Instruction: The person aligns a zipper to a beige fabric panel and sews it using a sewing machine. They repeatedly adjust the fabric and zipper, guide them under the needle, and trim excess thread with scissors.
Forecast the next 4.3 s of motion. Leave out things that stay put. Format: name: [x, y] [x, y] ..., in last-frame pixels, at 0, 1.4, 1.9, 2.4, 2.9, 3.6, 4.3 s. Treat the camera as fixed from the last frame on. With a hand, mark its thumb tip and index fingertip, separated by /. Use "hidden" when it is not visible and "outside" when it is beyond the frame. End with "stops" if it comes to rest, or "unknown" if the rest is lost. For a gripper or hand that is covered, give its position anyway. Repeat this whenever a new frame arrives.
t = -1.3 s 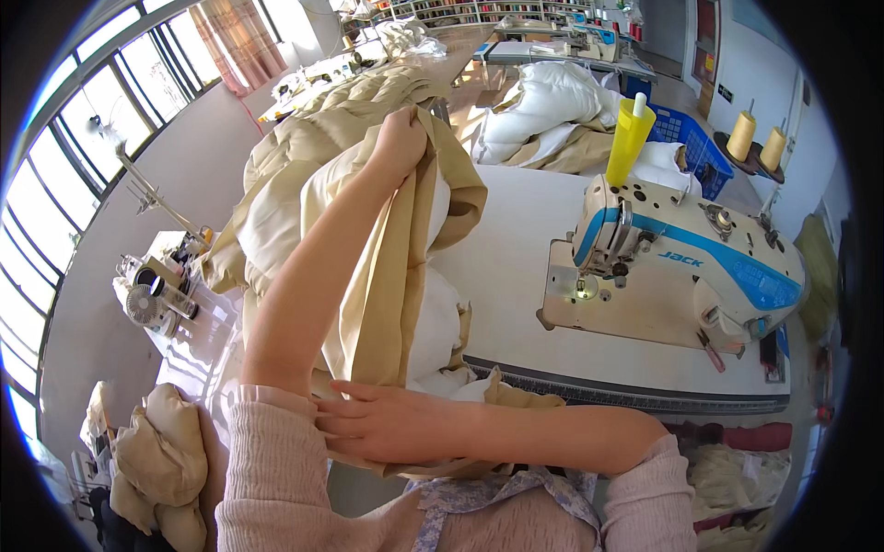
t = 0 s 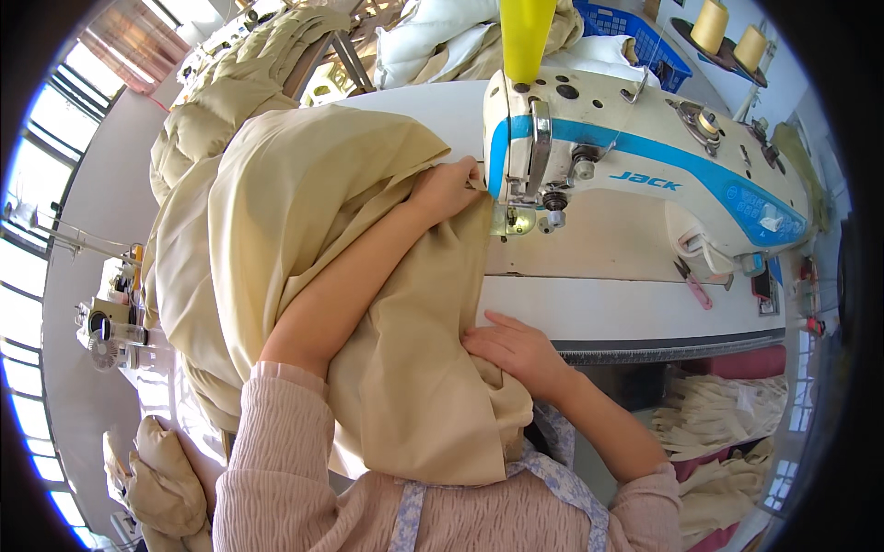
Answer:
beige padded jacket: [338, 269] [320, 298] [344, 293] [352, 289] [333, 262] [338, 275] [360, 249]
left hand: [482, 190]/[475, 179] [272, 376]/[281, 357] [262, 394]/[276, 404] [208, 347]/[211, 330] [247, 89]/[257, 59] [472, 274]/[480, 260] [457, 291]/[487, 272]
right hand: [488, 359]/[466, 345] [486, 379]/[489, 311] [549, 414]/[537, 412] [522, 441]/[513, 434] [430, 428]/[433, 423] [498, 402]/[500, 387] [641, 417]/[634, 410]

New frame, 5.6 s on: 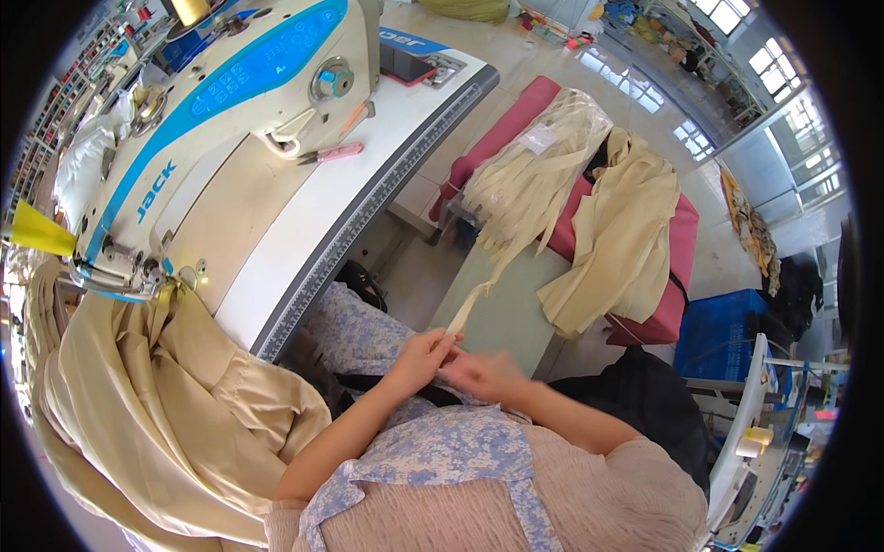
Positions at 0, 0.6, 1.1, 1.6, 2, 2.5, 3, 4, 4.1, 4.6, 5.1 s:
long beige zipper: [486, 286] [361, 328] [296, 360] [146, 489] [244, 428] [224, 432] [251, 459] [254, 452] [255, 452] [270, 444] [273, 412]
left hand: [453, 337]/[461, 341] [360, 376]/[387, 354] [300, 394]/[329, 358] [43, 412]/[62, 383] [125, 390]/[148, 377] [148, 404]/[167, 382] [183, 405]/[201, 404] [195, 402]/[219, 409] [196, 402]/[219, 409] [213, 425]/[224, 422] [209, 335]/[206, 311]
right hand: [449, 369]/[453, 367] [384, 343]/[386, 372] [349, 374]/[362, 370] [233, 537]/[227, 542] [346, 446]/[356, 441] [232, 430]/[238, 415] [177, 391]/[178, 384] [213, 396]/[196, 395] [215, 398]/[196, 396] [242, 408]/[239, 403] [248, 380]/[243, 374]

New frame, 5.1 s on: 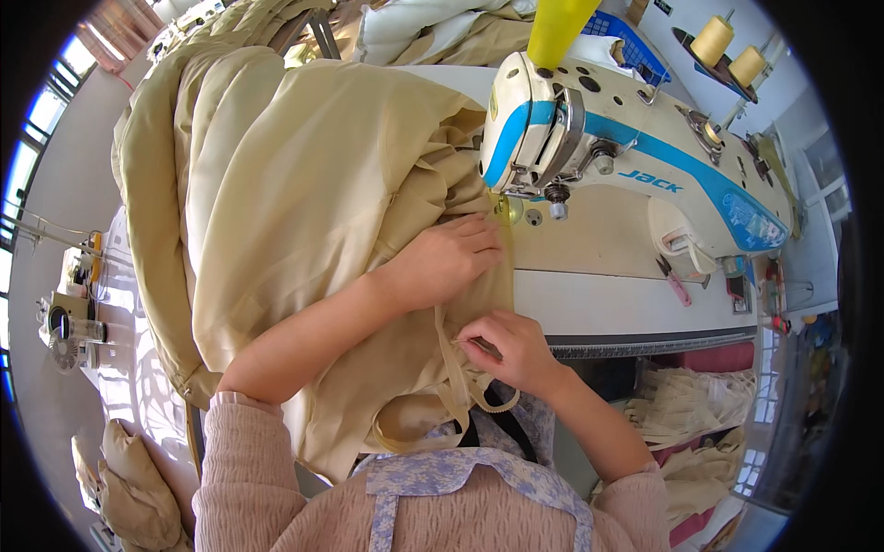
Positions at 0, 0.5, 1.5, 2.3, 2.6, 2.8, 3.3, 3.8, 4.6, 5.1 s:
beige padded jacket: [311, 228] [326, 205] [337, 196] [333, 200] [338, 196] [340, 195] [346, 205] [334, 211] [348, 246] [355, 222]
long beige zipper: [456, 386] [465, 381] [482, 370] [479, 369] [479, 366] [480, 364] [467, 366] [480, 352] [466, 361] [485, 326]
left hand: [477, 266]/[501, 251] [475, 277]/[493, 257] [482, 270]/[496, 244] [481, 252]/[493, 229] [482, 251]/[494, 227] [482, 248]/[493, 224] [480, 239]/[491, 220] [479, 243]/[491, 224] [464, 277]/[482, 251] [460, 269]/[492, 250]
right hand: [464, 339]/[470, 333] [507, 235]/[515, 238] [512, 243]/[521, 238] [512, 226]/[523, 228] [509, 220]/[526, 225] [509, 216]/[524, 221] [514, 212]/[528, 217] [516, 206]/[527, 214] [503, 349]/[493, 318] [485, 319]/[485, 297]

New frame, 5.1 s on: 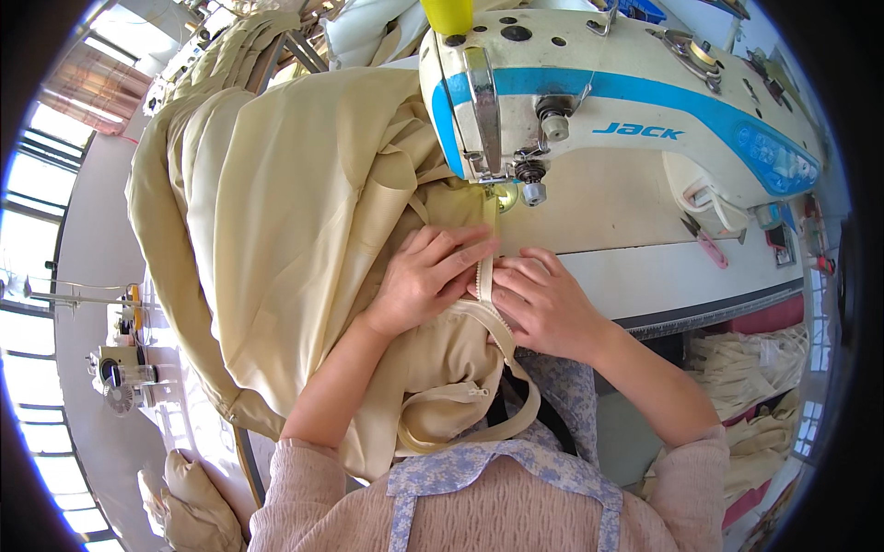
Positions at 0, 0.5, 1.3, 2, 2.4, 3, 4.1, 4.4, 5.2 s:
beige padded jacket: [311, 255] [312, 243] [317, 228] [314, 225] [318, 218] [317, 222] stops
long beige zipper: [495, 324] [451, 303] [489, 303] [507, 284] [460, 290] [490, 300] [470, 304] [482, 306] [498, 301]
left hand: [461, 267]/[488, 243] [428, 206]/[444, 209] [475, 261]/[485, 237] [488, 243]/[489, 222] [475, 246]/[475, 221] [488, 260]/[491, 237] [452, 244]/[459, 219] [465, 234]/[473, 223] [487, 279]/[487, 235]
right hand: [496, 315]/[490, 294] [496, 280]/[471, 242] [500, 313]/[491, 283] [503, 290]/[496, 265] [505, 301]/[491, 274] [508, 300]/[495, 268] [508, 304]/[495, 285] [503, 296]/[486, 270] [496, 268]/[494, 258]

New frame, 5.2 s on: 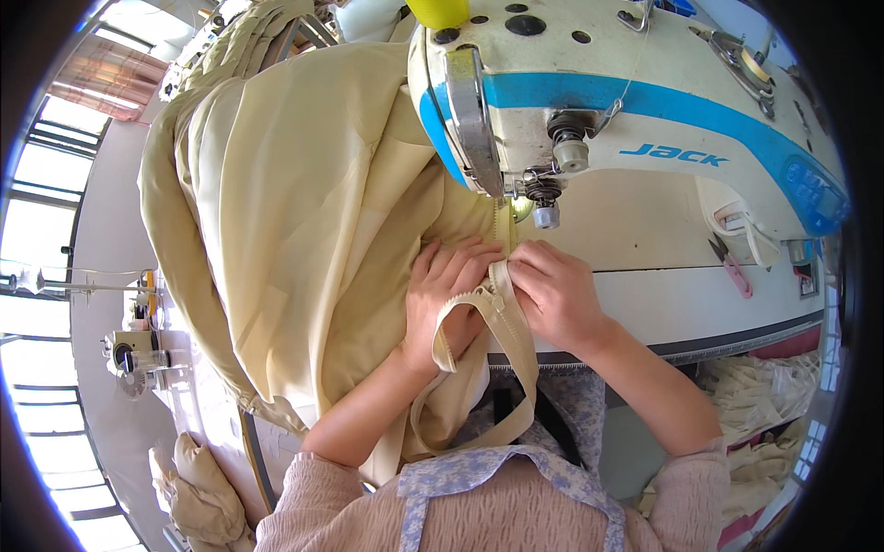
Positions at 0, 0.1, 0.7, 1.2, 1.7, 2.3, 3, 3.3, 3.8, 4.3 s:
beige padded jacket: [318, 235] [311, 230] [308, 218] [314, 216] [317, 213] [320, 213] [311, 216] [310, 220] [324, 237] [329, 241]
long beige zipper: [506, 317] [506, 303] [484, 292] [495, 312] [473, 307] [494, 317] [468, 289] [472, 291] [461, 289] [464, 291]
left hand: [496, 292]/[498, 247] [477, 251]/[482, 218] [468, 244]/[469, 217] [487, 277]/[485, 252] [472, 253]/[480, 224] [490, 266]/[496, 248] [450, 228]/[460, 210] [461, 227]/[469, 205] [453, 222]/[462, 191] [453, 217]/[470, 210]
right hand: [506, 282]/[504, 272] [512, 266]/[510, 257] [508, 253]/[489, 237] [513, 276]/[522, 248] [514, 300]/[500, 279] [518, 304]/[510, 284] [513, 298]/[503, 279] [511, 289]/[502, 264] [516, 277]/[509, 246] [517, 276]/[512, 250]

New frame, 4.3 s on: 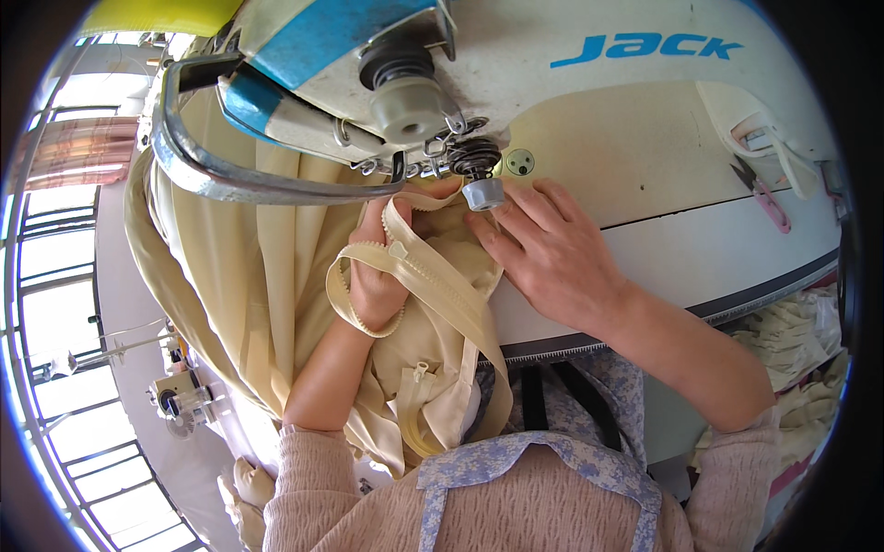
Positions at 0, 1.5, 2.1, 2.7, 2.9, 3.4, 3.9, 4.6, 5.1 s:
beige padded jacket: [283, 269] [265, 256] [275, 253] [273, 248] [279, 251] [288, 248] [296, 247] [355, 246] [368, 238]
long beige zipper: [442, 284] [458, 271] [481, 288] [471, 287] [487, 295] [487, 288] [494, 269] [559, 220] [550, 224]
left hand: [405, 206]/[431, 189] [425, 197]/[430, 184] [458, 218]/[461, 198] [454, 226]/[460, 201] [469, 245]/[474, 223] [466, 228]/[472, 206] [472, 220]/[476, 201] [456, 168]/[468, 142] [461, 171]/[454, 139]
right hand: [505, 251]/[494, 221] [502, 274]/[490, 256] [506, 277]/[491, 257] [505, 288]/[497, 278] [510, 290]/[503, 278] [510, 270]/[502, 264] [514, 257]/[504, 251] [511, 89]/[525, 85] [481, 65]/[496, 70]

